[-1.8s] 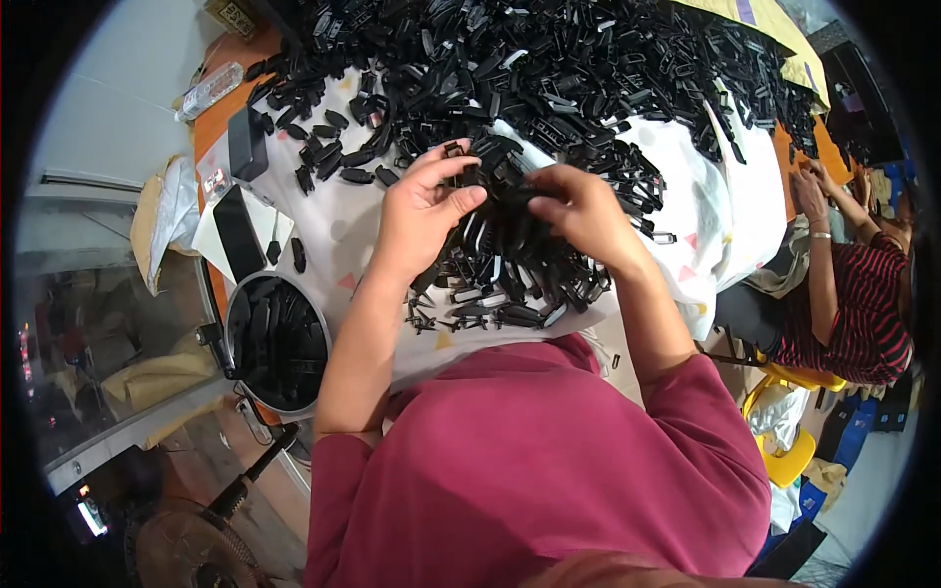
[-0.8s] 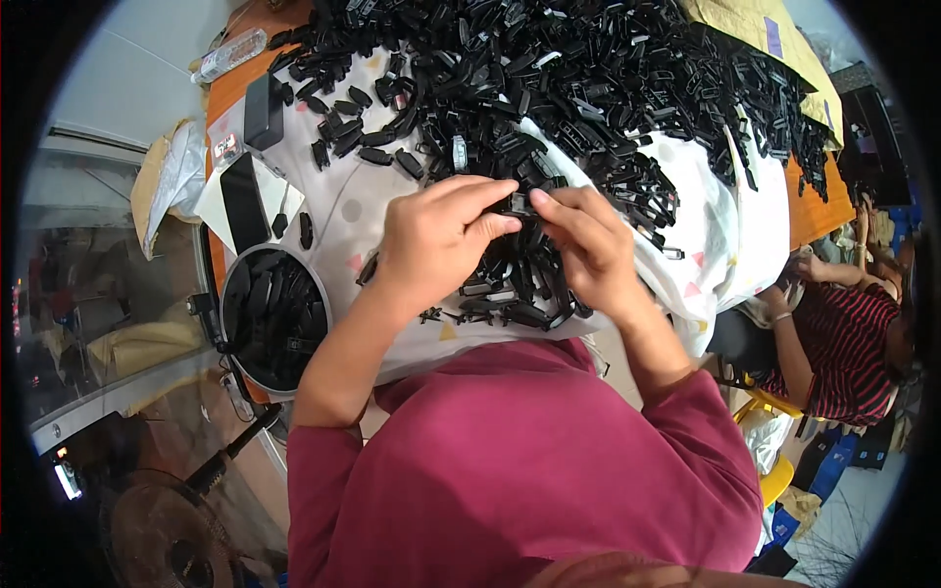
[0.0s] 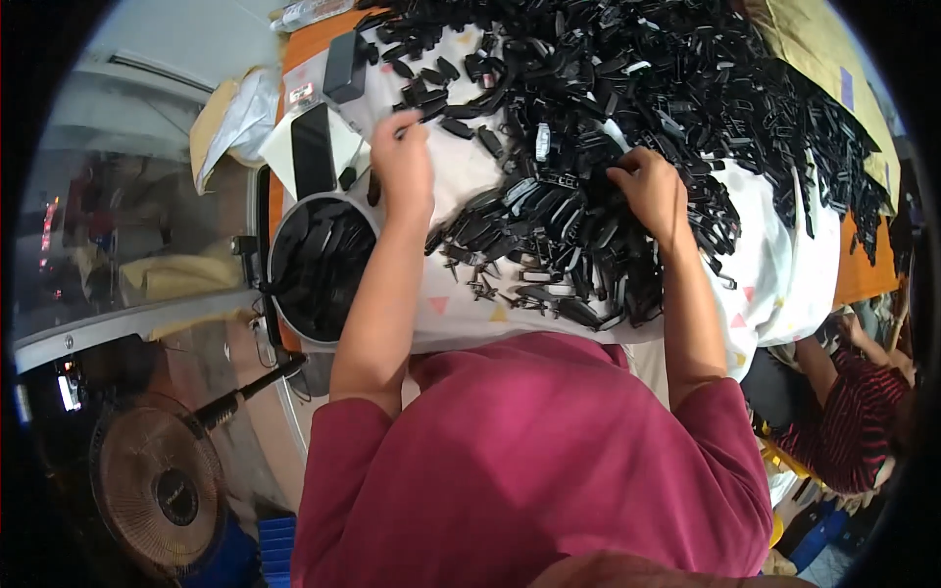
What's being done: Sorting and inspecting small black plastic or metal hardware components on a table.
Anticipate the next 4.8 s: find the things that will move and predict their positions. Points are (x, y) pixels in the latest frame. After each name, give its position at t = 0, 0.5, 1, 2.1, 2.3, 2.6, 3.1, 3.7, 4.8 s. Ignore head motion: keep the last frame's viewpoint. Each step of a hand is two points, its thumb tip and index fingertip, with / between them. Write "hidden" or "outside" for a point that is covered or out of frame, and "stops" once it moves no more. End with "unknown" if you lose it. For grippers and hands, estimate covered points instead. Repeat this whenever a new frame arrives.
black plastic clip: (457, 128) (465, 139) (472, 149) (562, 200) (562, 201) (565, 202) (565, 200) (584, 209) hidden
left hand: (420, 130)/(422, 113) (443, 139)/(434, 133) (471, 154)/(456, 136) (568, 226)/(568, 187) (557, 219)/(548, 184) (563, 222)/(554, 188) (565, 222)/(554, 191) (572, 228)/(572, 198) (329, 253)/(307, 238)
right hand: (617, 170)/(628, 165) (684, 195)/(683, 185) (624, 218)/(634, 203) (593, 219)/(599, 188) (611, 214)/(612, 184) (604, 220)/(604, 178) (624, 205)/(625, 186) (598, 237)/(598, 203) (591, 235)/(581, 208)

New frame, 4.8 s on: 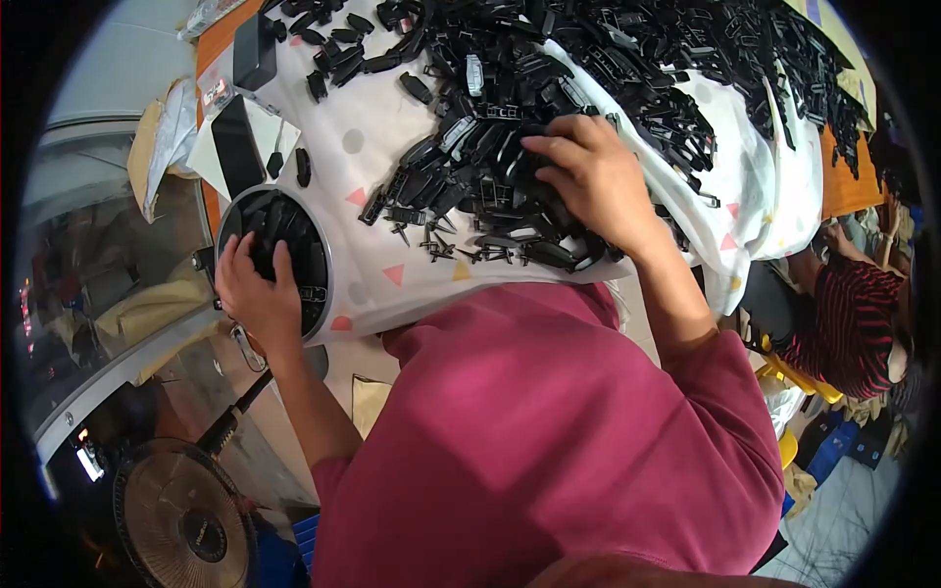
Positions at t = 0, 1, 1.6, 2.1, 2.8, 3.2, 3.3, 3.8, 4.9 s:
black plastic clip: hidden (504, 129) (515, 144) (382, 136) (429, 131) (472, 129) (474, 126) (486, 139) (391, 165)
black plastic clip: (416, 88) hidden hidden hidden (443, 88) (523, 115) (528, 117) (553, 129) (403, 157)
left hand: (272, 248)/(246, 238) (507, 151)/(492, 108) (520, 161)/(512, 119) (370, 98)/(379, 90) (427, 76)/(431, 75) (535, 142)/(529, 96) (539, 144)/(527, 101) (556, 158)/(550, 103) (386, 118)/(394, 122)
right hand: (555, 172)/(538, 144) (571, 96)/(558, 94) (538, 145)/(545, 150) (568, 145)/(568, 132) (580, 98)/(560, 84) (580, 101)/(556, 84) (602, 101)/(583, 90) (614, 112)/(601, 112) (543, 154)/(543, 139)

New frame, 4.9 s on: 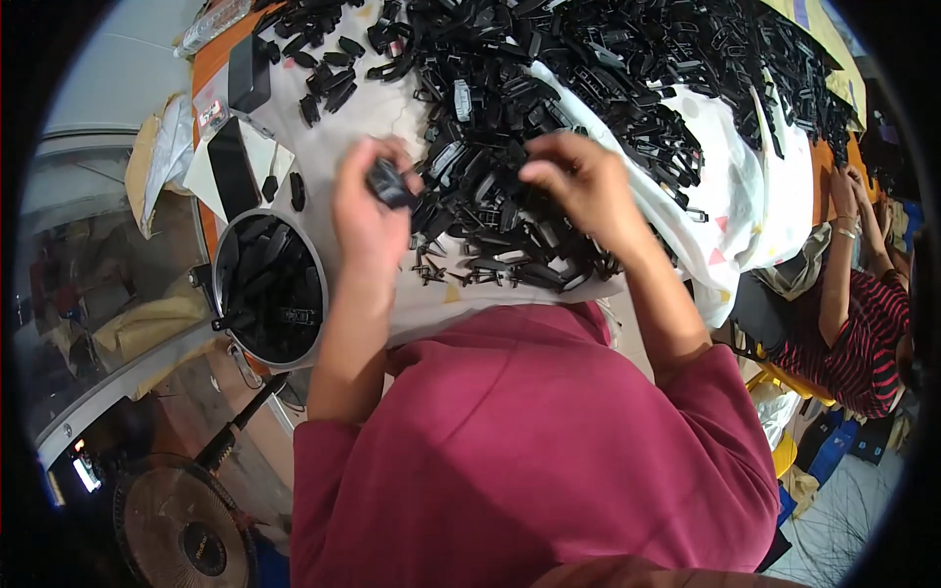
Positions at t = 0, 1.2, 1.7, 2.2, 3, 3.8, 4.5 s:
black plastic clip: hidden (540, 139) (512, 148) (522, 161) (442, 185) hidden hidden
left hand: (375, 143)/(383, 147) (505, 152)/(516, 133) (499, 158)/(486, 138) (504, 181)/(501, 137) (394, 187)/(431, 170) (280, 265)/(250, 250) (461, 129)/(444, 122)
right hand: (529, 175)/(529, 160) (531, 116)/(527, 78) (576, 155)/(563, 107) (566, 191)/(548, 153) (452, 212)/(457, 183) (473, 100)/(490, 98) (575, 122)/(578, 100)

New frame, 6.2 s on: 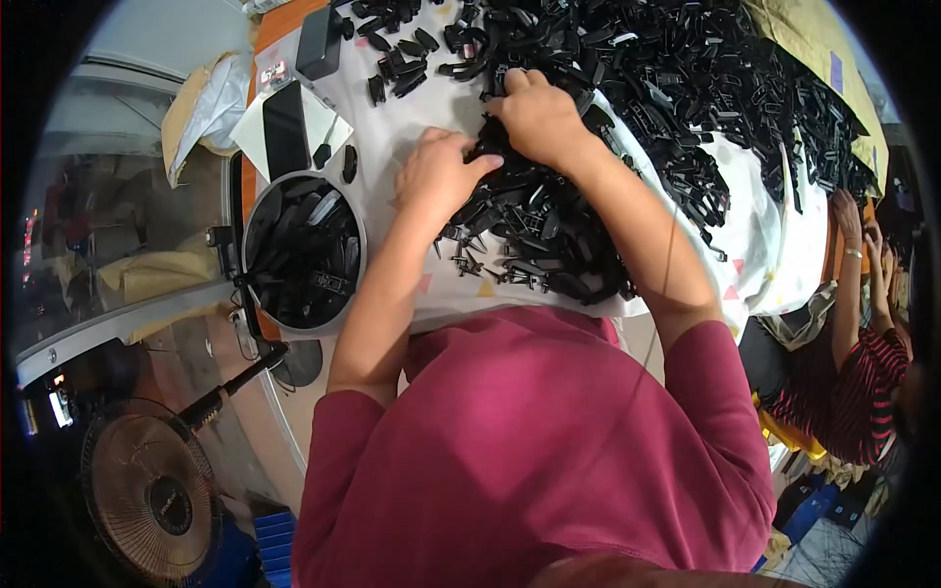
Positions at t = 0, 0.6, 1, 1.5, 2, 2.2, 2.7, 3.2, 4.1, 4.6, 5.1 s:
black plastic clip: hidden (488, 125) (515, 135) (545, 155) (535, 156) (538, 154) (422, 164) hidden hidden hidden hidden
black plastic clip: hidden hidden hidden hidden hidden hidden hidden (491, 118) (552, 150) (558, 164) (540, 177)
left hand: (472, 149)/(457, 138) (503, 140)/(497, 108) (522, 157)/(509, 124) (543, 180)/(533, 135) (541, 181)/(537, 145) (540, 167)/(531, 133) (422, 130)/(423, 131) (488, 125)/(484, 116) (540, 172)/(528, 134) (550, 178)/(545, 145) (513, 168)/(522, 153)
right hand: (513, 115)/(504, 104) (554, 117)/(554, 109) (556, 152)/(554, 119) (588, 145)/(573, 146) (561, 157)/(556, 163) (555, 166)/(559, 151) (551, 137)/(549, 124) (543, 116)/(544, 98) (591, 141)/(579, 137) (588, 151)/(581, 151) (537, 197)/(538, 181)

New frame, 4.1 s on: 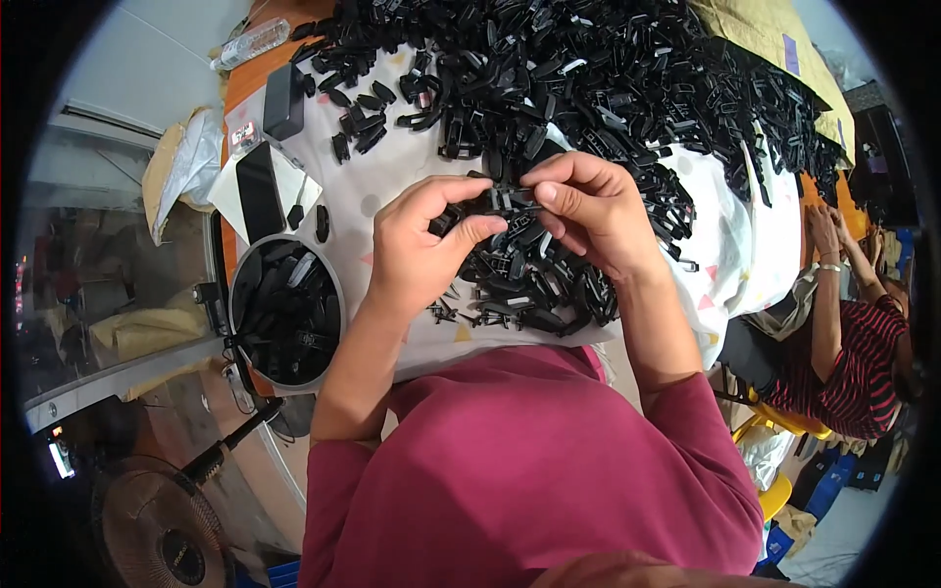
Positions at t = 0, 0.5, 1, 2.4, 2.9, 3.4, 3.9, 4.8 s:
black plastic clip: (504, 198) (511, 211) (497, 225) hidden hidden hidden hidden hidden
black plastic clip: hidden hidden hidden (464, 191) (483, 206) (480, 213) (472, 229) hidden
left hand: (496, 222)/(480, 185) (505, 226)/(496, 196) (470, 221)/(479, 203) (443, 192)/(447, 187) (487, 228)/(481, 186) (488, 232)/(484, 190) (439, 228)/(441, 207) (289, 370)/(282, 353)
right hand: (540, 185)/(529, 182) (539, 194)/(533, 194) (496, 245)/(497, 228) (529, 187)/(518, 176) (525, 190)/(511, 186) (511, 207)/(511, 209) (493, 240)/(488, 224) (452, 264)/(444, 253)

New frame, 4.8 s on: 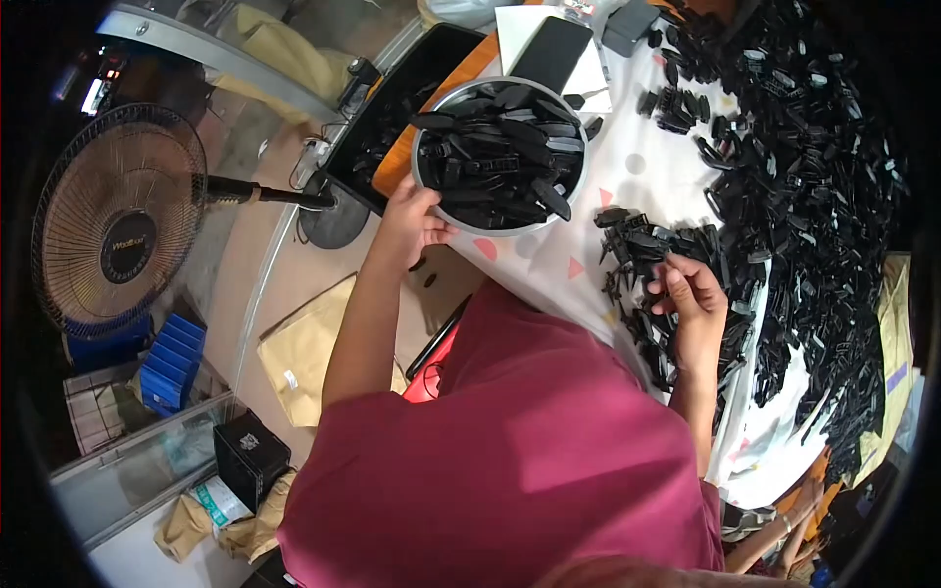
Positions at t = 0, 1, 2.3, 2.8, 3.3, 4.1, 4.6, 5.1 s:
round metal bowl: (498, 156) (328, 118) (562, 179) stops
black plastic clip: hidden hidden hidden hidden (690, 165) (733, 257) (751, 255) hidden
left hand: (435, 195)/(437, 176) (294, 155)/(295, 151) (602, 128)/(599, 116) (683, 210)/(690, 201) (691, 163)/(693, 159) (718, 258)/(745, 238) (759, 257)/(758, 232) (677, 184)/(680, 182)
right hand: (674, 271)/(668, 257) (707, 271)/(701, 262) (706, 320)/(703, 309) (712, 274)/(722, 270) (708, 218)/(711, 205) (750, 270)/(745, 270) (751, 273)/(751, 262) (684, 262)/(695, 251)

